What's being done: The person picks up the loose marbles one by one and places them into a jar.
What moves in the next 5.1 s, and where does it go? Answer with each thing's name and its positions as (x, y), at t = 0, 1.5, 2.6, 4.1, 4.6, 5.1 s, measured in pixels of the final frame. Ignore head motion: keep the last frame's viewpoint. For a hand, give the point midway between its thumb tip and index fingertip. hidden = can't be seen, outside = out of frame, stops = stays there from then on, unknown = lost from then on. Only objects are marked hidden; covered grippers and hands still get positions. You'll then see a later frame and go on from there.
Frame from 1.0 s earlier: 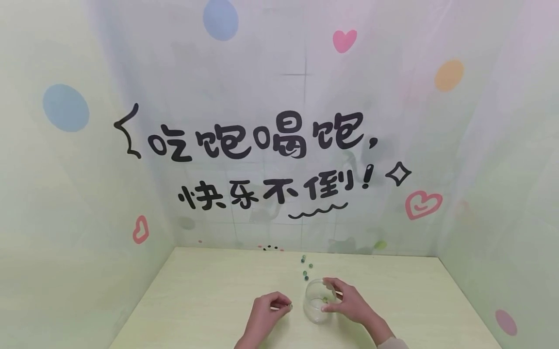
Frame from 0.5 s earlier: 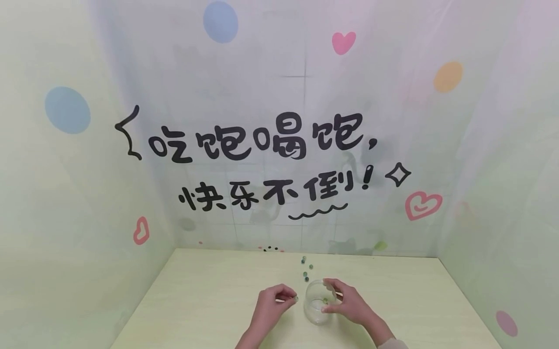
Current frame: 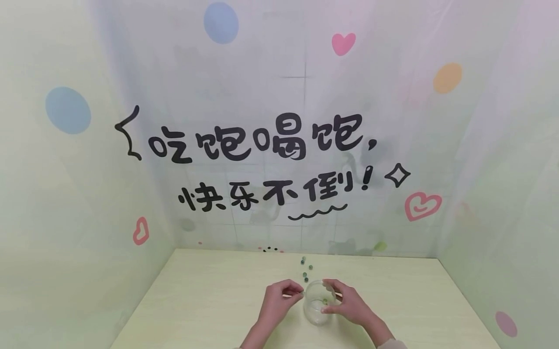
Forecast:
pale green glass marble: (303, 294) (315, 290) hidden hidden hidden hidden
left hand: (296, 292) (307, 289) (288, 284) (265, 295) (261, 300) (261, 304)

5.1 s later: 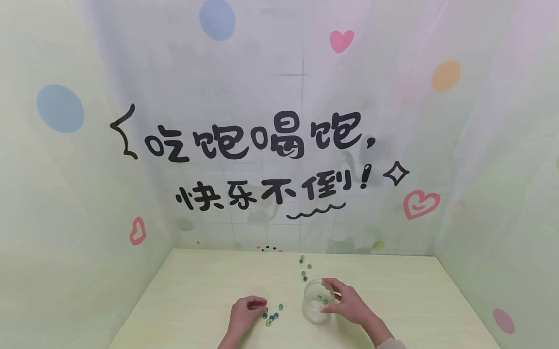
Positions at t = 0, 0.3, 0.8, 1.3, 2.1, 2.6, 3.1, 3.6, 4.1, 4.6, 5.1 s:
dark green glass marble: (266, 309) (266, 309) (267, 309) (266, 307) (264, 300) (267, 295) (271, 292) (275, 290) (277, 288) (283, 287) (290, 287)
left hand: (259, 304) (260, 305) (260, 306) (259, 304) (256, 297) (259, 294) (263, 291) (268, 288) (270, 286) (275, 284) (282, 285)

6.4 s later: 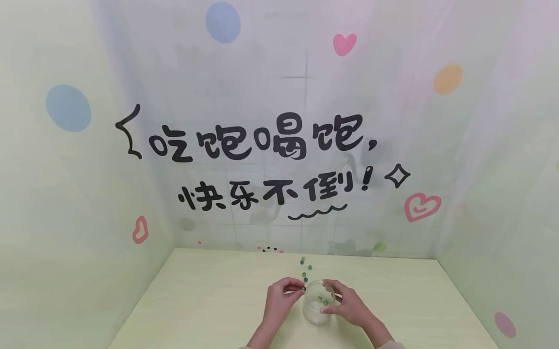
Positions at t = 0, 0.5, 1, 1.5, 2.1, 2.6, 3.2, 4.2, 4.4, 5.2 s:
left hand: (297, 286) (302, 288) (303, 290) (290, 287) (280, 285) (270, 291) (263, 297) (257, 309) (258, 311) (261, 316)

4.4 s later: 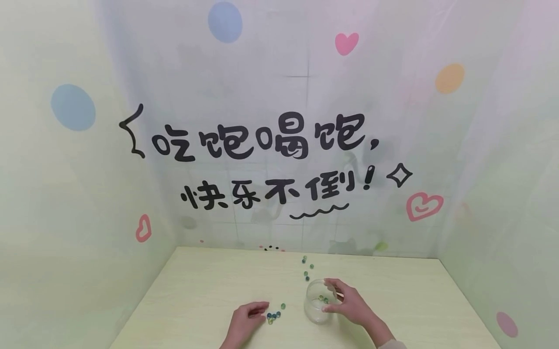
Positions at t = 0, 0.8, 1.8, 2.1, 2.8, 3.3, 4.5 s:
dark blue glass marble: (269, 315) (268, 315) (265, 308) (265, 308) (265, 309) (266, 307) (281, 298)
left hand: (260, 310) (263, 314) (259, 309) (259, 308) (260, 308) (260, 307) (274, 298)

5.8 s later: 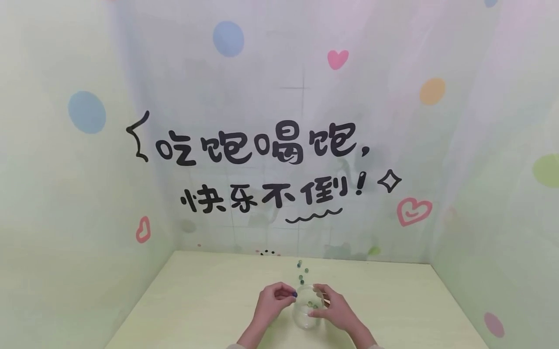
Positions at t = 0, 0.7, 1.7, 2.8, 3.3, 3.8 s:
left hand: (288, 294) (287, 294) (260, 302) (261, 319) stops

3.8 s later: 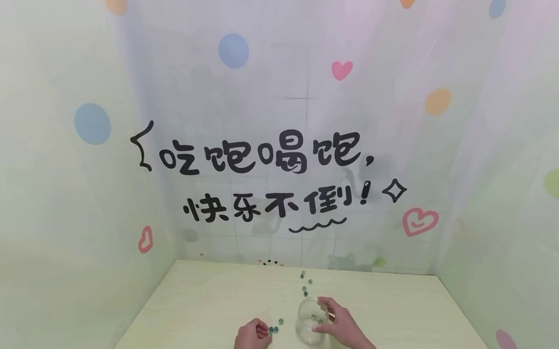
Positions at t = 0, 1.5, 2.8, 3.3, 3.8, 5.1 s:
clear yellow-green glass marble: (269, 336) (268, 331) (281, 312) (289, 307) (297, 307) hidden
left hand: (262, 333) (260, 329) (274, 309) (282, 306) (290, 306) (279, 302)

